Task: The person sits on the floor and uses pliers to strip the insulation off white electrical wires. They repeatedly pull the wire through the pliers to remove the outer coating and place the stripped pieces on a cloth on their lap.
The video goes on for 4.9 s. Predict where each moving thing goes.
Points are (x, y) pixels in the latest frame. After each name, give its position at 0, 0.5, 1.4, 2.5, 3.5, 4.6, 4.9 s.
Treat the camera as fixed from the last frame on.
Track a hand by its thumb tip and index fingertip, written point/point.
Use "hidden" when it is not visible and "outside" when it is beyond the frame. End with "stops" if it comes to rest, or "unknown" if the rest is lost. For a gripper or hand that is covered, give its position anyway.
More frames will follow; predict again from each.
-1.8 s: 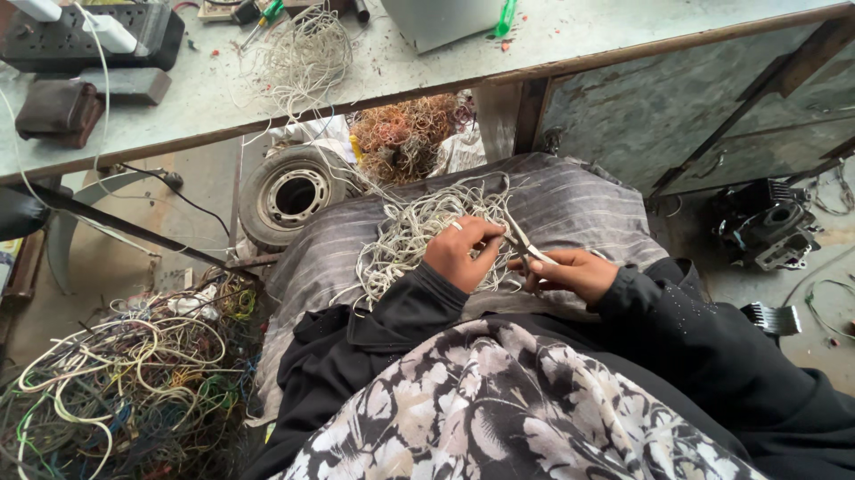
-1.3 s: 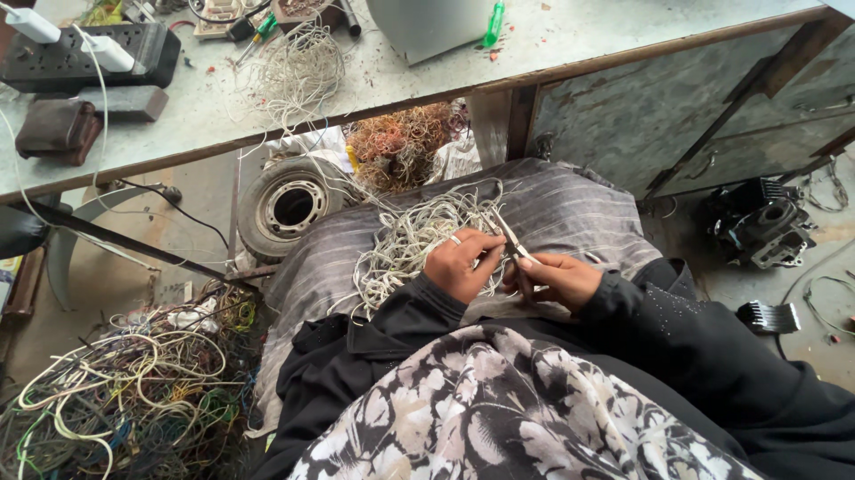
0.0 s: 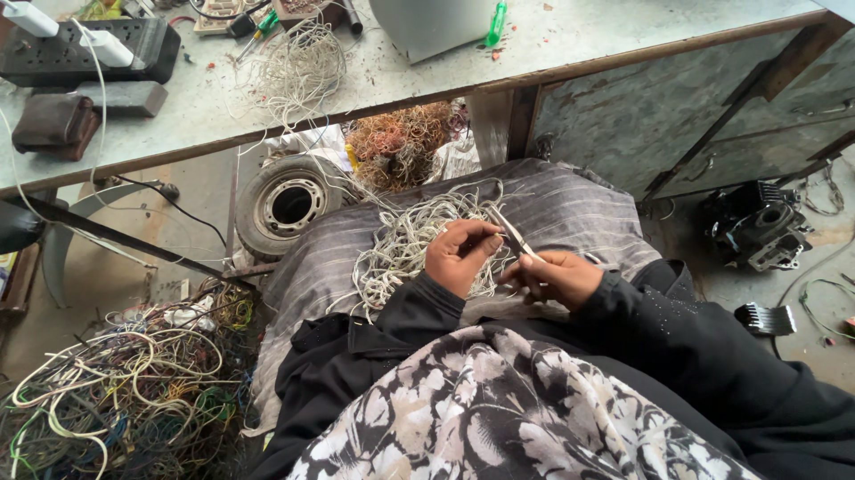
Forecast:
left hand: (498, 241)/(495, 232) (506, 252)/(511, 240) (502, 252)/(501, 242) (506, 252)/(502, 241) (499, 247)/(492, 233) (498, 252)/(497, 242) (497, 255)/(493, 244)
right hand: (525, 257)/(511, 277) (522, 262)/(504, 273) stops

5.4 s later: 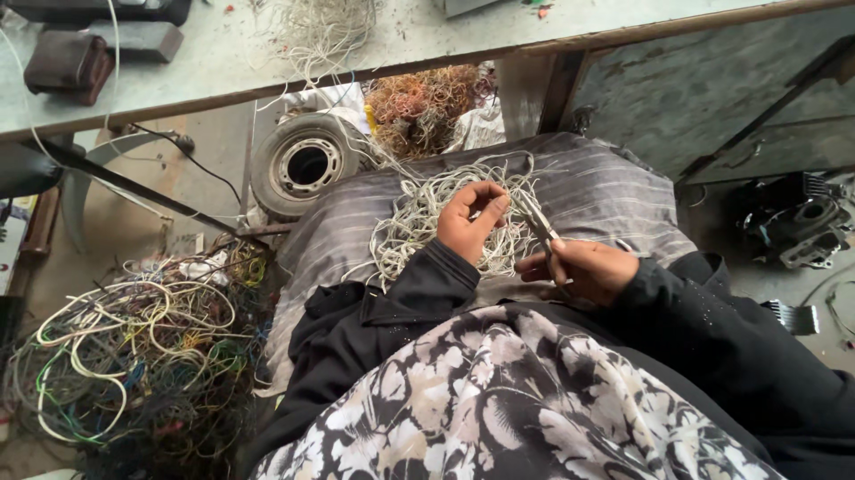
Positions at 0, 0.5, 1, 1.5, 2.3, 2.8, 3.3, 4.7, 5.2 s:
left hand: (502, 200)/(502, 194) (488, 194)/(485, 189) (507, 207)/(499, 200) (525, 216)/(518, 211) (532, 226)/(530, 217) (541, 236)/(533, 225) (508, 207)/(514, 203) (519, 211)/(514, 198) (544, 237)/(540, 225)
right hand: (559, 238)/(568, 277) (551, 250)/(558, 285) (548, 255)/(527, 275) (545, 247)/(530, 266) (551, 250)/(524, 253) (547, 249)/(536, 268) (558, 234)/(575, 276) (557, 258)/(536, 278) (561, 239)/(552, 270)

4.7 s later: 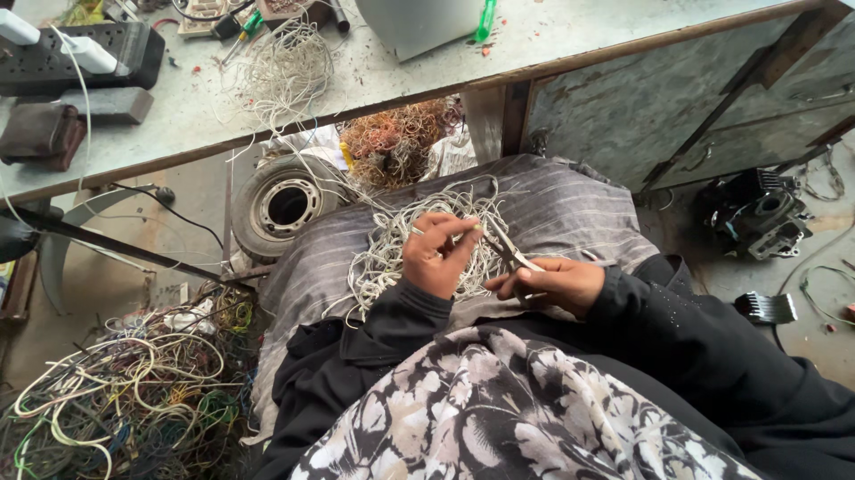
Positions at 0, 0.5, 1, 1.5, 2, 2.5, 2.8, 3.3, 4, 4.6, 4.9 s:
metal long-nose pliers: (510, 252) (512, 244) (544, 214) (580, 197) (554, 213) (636, 246) (568, 272) (516, 259) (494, 247) (490, 256) (484, 264)
tangled bundle of white wires: (407, 241) (413, 244) (415, 245) (411, 244) (412, 242) (435, 241) (442, 237) (407, 258) (397, 258) (403, 250) (412, 253)
left hand: (480, 233)/(474, 221) (507, 256)/(502, 244) (486, 241)/(483, 236) (491, 249)/(500, 234) (476, 228)/(466, 222) (465, 220)/(459, 213) (435, 206)/(432, 202) (440, 240)/(434, 220) (441, 239)/(447, 217) (476, 261)/(466, 232) (448, 237)/(447, 221)
right hand: (523, 273)/(507, 295) (526, 255)/(521, 285) (550, 221)/(562, 264) (595, 218)/(576, 251) (560, 231)/(546, 259) (640, 269)/(629, 274) (585, 296)/(566, 295) (531, 281)/(522, 305) (508, 270)/(491, 281) (502, 282)/(480, 269) (498, 288)/(480, 284)

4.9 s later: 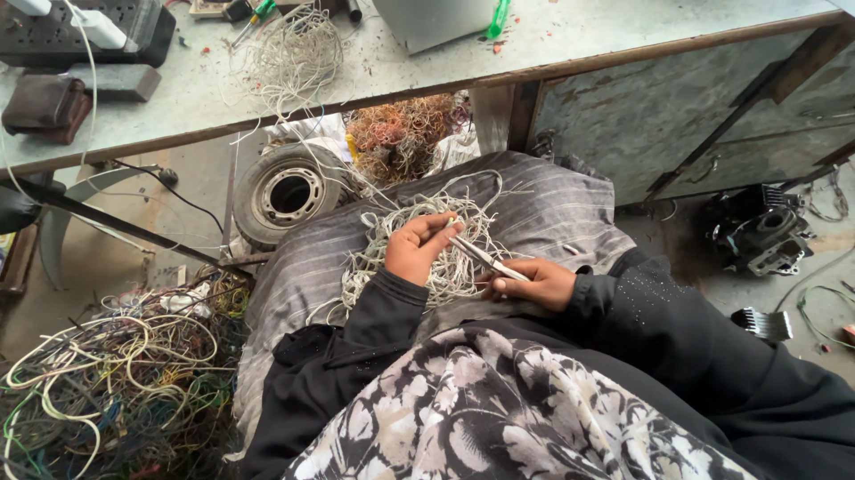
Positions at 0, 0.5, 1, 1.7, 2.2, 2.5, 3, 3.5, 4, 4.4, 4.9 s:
metal long-nose pliers: (486, 260) (510, 240) (495, 249) (497, 252) (494, 249) (498, 246) (498, 245) (492, 239) (493, 249) (493, 255) (499, 245)
tangled bundle of white wires: (417, 245) (419, 248) (416, 247) (417, 247) (403, 250) (398, 252) (399, 251) stops
left hand: (452, 232)/(453, 216) (459, 242)/(456, 225) (456, 236)/(453, 227) (449, 232)/(453, 228) (452, 231)/(454, 212) (465, 239)/(458, 224) (483, 256)/(472, 240) (479, 252)/(469, 231) (480, 252)/(482, 242) (486, 263)/(488, 247) (493, 259)/(494, 249)
right hand: (499, 284)/(482, 280) (511, 262)/(491, 259) (504, 274)/(487, 277) (505, 275)/(488, 280) (507, 272)/(489, 275) (506, 266)/(489, 269) (508, 262)/(493, 271) (501, 254)/(508, 279) (503, 271)/(489, 281) (505, 274)/(489, 285) (512, 263)/(517, 292)

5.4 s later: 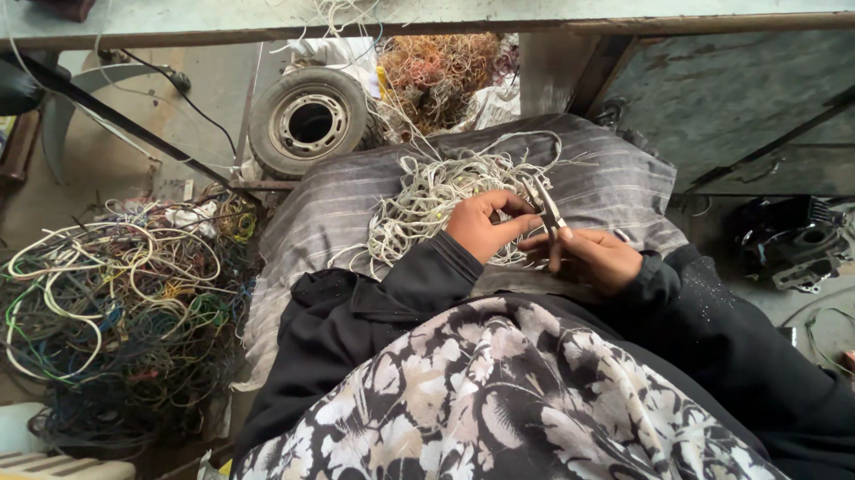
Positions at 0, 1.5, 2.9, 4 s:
left hand: (533, 224)/(528, 217) (539, 220)/(535, 222) (526, 226)/(530, 229) (539, 244)/(532, 247)
right hand: (566, 230)/(560, 267) (533, 251)/(539, 244) (561, 230)/(537, 258) (572, 242)/(539, 246)

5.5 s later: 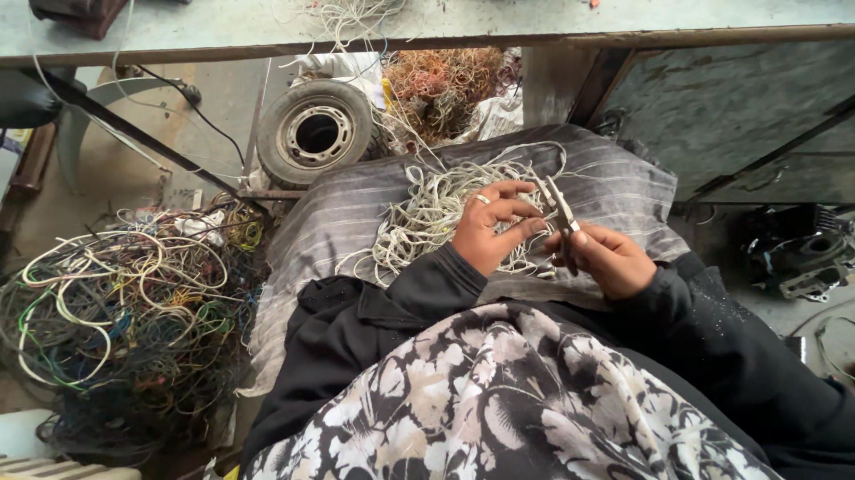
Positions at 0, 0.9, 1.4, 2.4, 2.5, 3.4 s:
metal long-nose pliers: (564, 219) (550, 226) (550, 218) (561, 230) (561, 233) (564, 238)
left hand: (538, 226)/(536, 216) (544, 234)/(538, 227) (547, 229)/(540, 229) (539, 229)/(550, 231) (538, 228)/(548, 234) (540, 230)/(541, 231)
right hand: (576, 235)/(550, 243) (563, 242)/(536, 252) (568, 231)/(564, 267) (587, 234)/(553, 264) (589, 237)/(551, 260) (581, 253)/(545, 248)

